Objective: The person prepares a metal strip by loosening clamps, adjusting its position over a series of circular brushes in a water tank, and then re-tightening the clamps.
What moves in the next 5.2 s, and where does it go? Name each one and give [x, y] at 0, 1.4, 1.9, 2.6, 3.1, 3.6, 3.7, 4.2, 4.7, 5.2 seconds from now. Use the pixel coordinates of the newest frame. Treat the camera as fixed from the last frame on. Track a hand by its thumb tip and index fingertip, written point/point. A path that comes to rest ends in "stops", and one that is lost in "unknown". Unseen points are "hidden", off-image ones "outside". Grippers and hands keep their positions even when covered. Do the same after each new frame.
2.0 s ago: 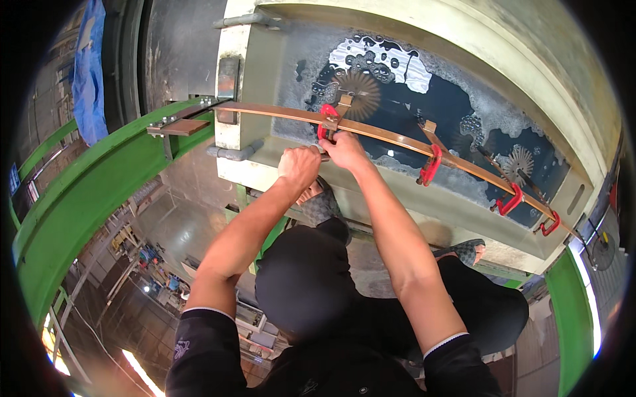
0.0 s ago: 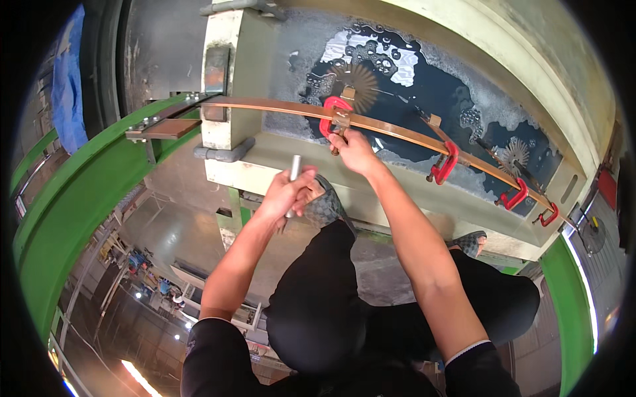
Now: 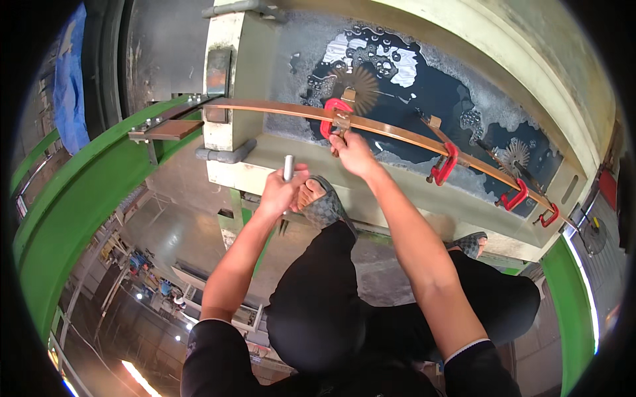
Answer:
silver socket wrench: [288, 172] [380, 149] [543, 228] [551, 219] [565, 225] [567, 229] [560, 239] [498, 209] [495, 206] [549, 223]
red C-clamp: [333, 118] [406, 147] [551, 238] [556, 218] [569, 223] [573, 228] [568, 229] [573, 236] stops
red C-clamp: [445, 164] [439, 171] [568, 258] [566, 228] [572, 228] [577, 233] stops
red C-clamp: [516, 196] [516, 196] [516, 196] [516, 196] [516, 196] [516, 196] [516, 196] [516, 196] [510, 191] [559, 216]
red C-clamp: [550, 215] [550, 215] [550, 215] [550, 215] [550, 215] [550, 215] [550, 215] [550, 215] [551, 213] [570, 239]
left hand: [311, 171]/[312, 167] [401, 172]/[395, 163] [541, 252]/[537, 240] [555, 227]/[550, 222] [564, 234]/[562, 225] [567, 237]/[564, 231] [563, 243]/[560, 237] [508, 207]/[501, 202] [502, 202]/[496, 202] [552, 227]/[547, 222]
right hand: [331, 137]/[332, 142] [432, 178]/[440, 171] [559, 260]/[558, 255] [560, 228]/[561, 225] [568, 228]/[567, 228] [568, 234]/[569, 235] [566, 234]/[566, 234] [570, 237]/[571, 244] [540, 214]/[539, 217] [563, 241]/[560, 241]

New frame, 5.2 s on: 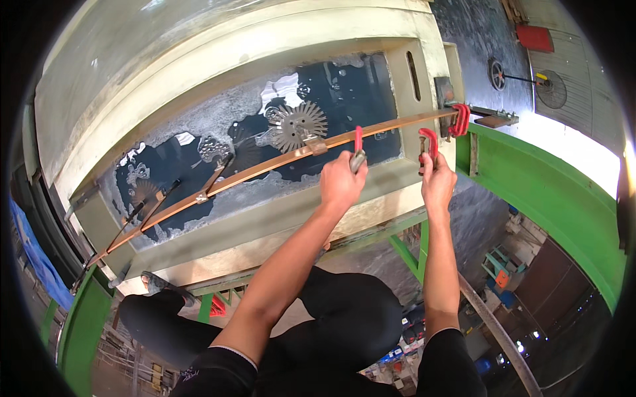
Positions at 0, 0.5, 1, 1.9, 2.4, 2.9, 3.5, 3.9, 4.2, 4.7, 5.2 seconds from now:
silver socket wrench: [357, 161] [402, 146] [426, 137] [253, 237] [206, 199] [202, 200] [198, 200] [204, 198] [202, 198] [195, 195] [191, 193]
red C-clamp: [358, 141] [402, 128] [427, 121] [450, 124] stops
red C-clamp: [429, 145] [451, 115] [457, 121] stops
silver toothed disc on hanger: [300, 130] [300, 130] [300, 130] [300, 130] [307, 127] [332, 117] [350, 114] [361, 112] [366, 110] [396, 119] [403, 124]
left hand: [366, 163]/[354, 163] [404, 151]/[393, 145] [428, 147]/[418, 139] [268, 231]/[261, 222] [214, 195]/[205, 189] [212, 197]/[204, 192] [208, 197]/[199, 193] [214, 199]/[204, 193] [212, 197]/[204, 191] [204, 197]/[197, 192] [202, 196]/[196, 191]
right hand: [427, 155]/[428, 158] [447, 125]/[452, 128] [441, 138]/[447, 130] [441, 139]/[450, 147] [326, 152]/[325, 149] [372, 137]/[371, 131] [379, 140]/[379, 126] [379, 136]/[382, 122] [394, 134]/[397, 120] [420, 157]/[413, 163] [385, 125]/[401, 117]

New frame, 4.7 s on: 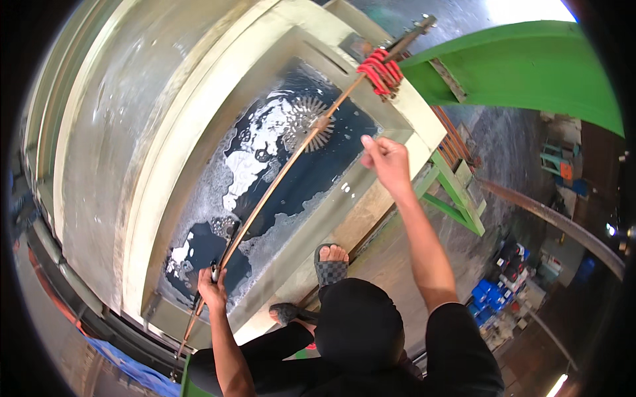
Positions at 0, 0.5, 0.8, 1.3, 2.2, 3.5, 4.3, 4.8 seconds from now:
silver socket wrench: [215, 274] [211, 273] [210, 277] [233, 261] [222, 273] [266, 215] stops
silver toothed disc on hanger: [310, 123] [325, 119] [297, 119] [286, 133] [277, 139] [290, 133] stops
dark toothed disc on hanger: [234, 230] [240, 230] [230, 231] [234, 222] [244, 202] [247, 187] [244, 190] [243, 194]
left hand: [222, 272]/[215, 271] [221, 272]/[214, 270] [220, 274]/[211, 269] [233, 269]/[225, 255] [224, 271]/[219, 270] [263, 223]/[256, 211] [269, 219]/[258, 205] [269, 222]/[257, 210]
right hand: [358, 140]/[358, 148] [309, 134]/[318, 114] [310, 125]/[315, 112] [323, 120]/[329, 106] [254, 232]/[251, 229] [330, 123]/[329, 110] stops

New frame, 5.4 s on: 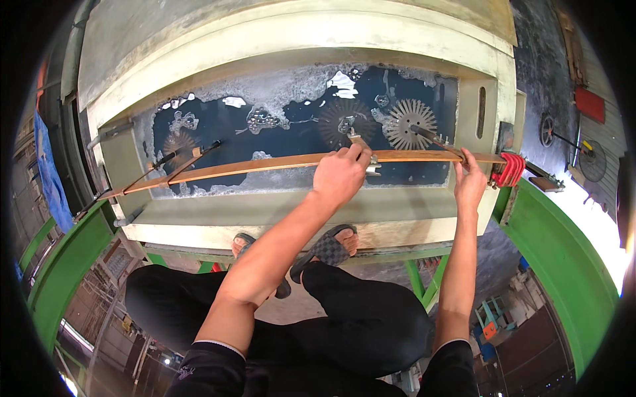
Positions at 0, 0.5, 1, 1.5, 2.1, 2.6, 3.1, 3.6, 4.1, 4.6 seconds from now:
silver socket wrench: [371, 170] [371, 168] [364, 167] [291, 165] [172, 192] [251, 181] [235, 179] [241, 182] [251, 179] [257, 179]
dark toothed disc on hanger: [349, 127] [356, 126] [353, 128] [352, 129] [330, 129] [326, 132] [338, 132] stops
copper hanger with submerged rod: [191, 160] [191, 160] [191, 160] [191, 160] [191, 160] [242, 147] [250, 151] [254, 151] [262, 150] [262, 150]
left hand: [358, 174]/[368, 150] [358, 173]/[367, 150] [354, 174]/[356, 158] [279, 177]/[280, 151] [171, 197]/[170, 176] [238, 175]/[243, 165] [227, 181]/[238, 161] [232, 183]/[241, 163] [243, 181]/[250, 161] [246, 179]/[244, 172]
right hand: [458, 164]/[465, 150] [458, 163]/[464, 149] [457, 163]/[463, 149] [404, 165]/[424, 143] [382, 169]/[388, 144] [373, 172]/[379, 148] [370, 167]/[376, 149] [371, 167]/[375, 149] unknown

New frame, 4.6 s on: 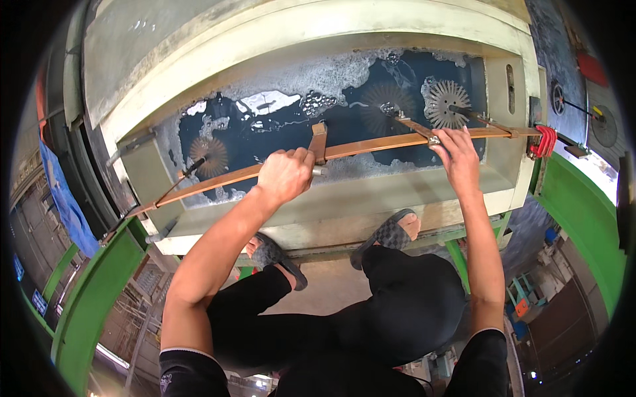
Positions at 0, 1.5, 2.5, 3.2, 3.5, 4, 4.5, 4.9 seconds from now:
silver socket wrench: [318, 171] hidden [164, 213] [219, 199] [219, 195] [215, 194] [225, 192] [227, 191]
bronze toothed disc on hanger: [206, 159] [206, 159] [200, 160] [226, 154] [234, 151] [243, 144] [254, 141] [259, 139]
left hand: [305, 172]/[304, 164] [318, 172]/[315, 160] [165, 215]/[157, 195] [207, 195]/[209, 183] [212, 199]/[212, 177] [212, 200]/[211, 178] [220, 197]/[220, 178] [222, 195]/[221, 176]
right hand: [435, 146]/[437, 129] [433, 148]/[436, 131] [417, 162]/[414, 133] [356, 168]/[346, 143] [353, 162]/[345, 144] stops

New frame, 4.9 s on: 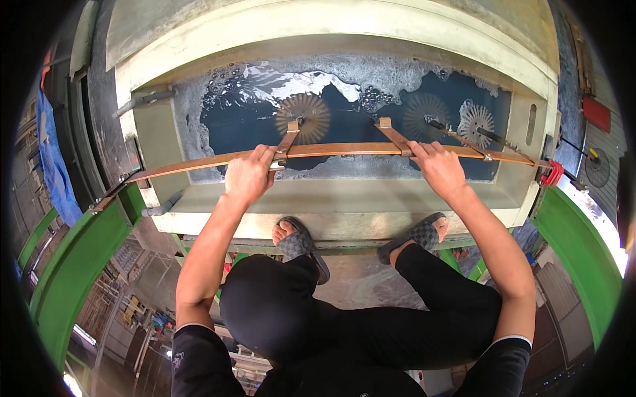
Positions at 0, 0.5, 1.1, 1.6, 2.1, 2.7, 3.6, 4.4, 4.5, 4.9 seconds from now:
silver socket wrench: [276, 167] [278, 165] [287, 163] [287, 164] [286, 163] [286, 163] [288, 165] [283, 166] [284, 166] [294, 161]
bronze toothed disc on hanger: [300, 120] [305, 119] [310, 121] [312, 121] [313, 120] [314, 120] [312, 121] [307, 121] [309, 121] [302, 122]
left hand: [268, 170]/[274, 148] [270, 169]/[277, 148] [281, 169]/[288, 146] [280, 168]/[288, 147] [280, 166]/[287, 147] [282, 164]/[286, 146] [276, 167]/[286, 146] [274, 172]/[281, 145] [275, 171]/[283, 144] [281, 170]/[286, 143]

